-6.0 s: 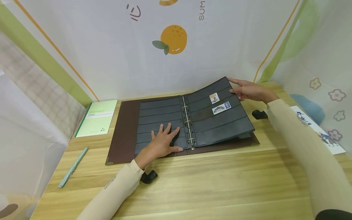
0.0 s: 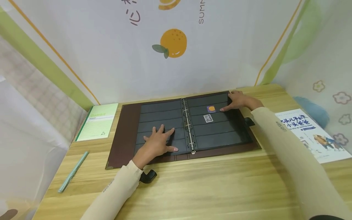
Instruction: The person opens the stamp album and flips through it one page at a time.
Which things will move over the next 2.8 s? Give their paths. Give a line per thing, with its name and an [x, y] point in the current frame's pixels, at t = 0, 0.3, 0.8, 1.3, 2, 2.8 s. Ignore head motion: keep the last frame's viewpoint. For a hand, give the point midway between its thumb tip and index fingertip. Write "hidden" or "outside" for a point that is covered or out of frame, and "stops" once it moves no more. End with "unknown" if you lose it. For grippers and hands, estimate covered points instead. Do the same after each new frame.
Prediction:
black album page with orange stamp: [216, 122] [216, 121] [217, 118] [215, 111] [201, 105] [180, 108]
right hand: [226, 102] [223, 102] [227, 87] [221, 71] [200, 62] [170, 63]

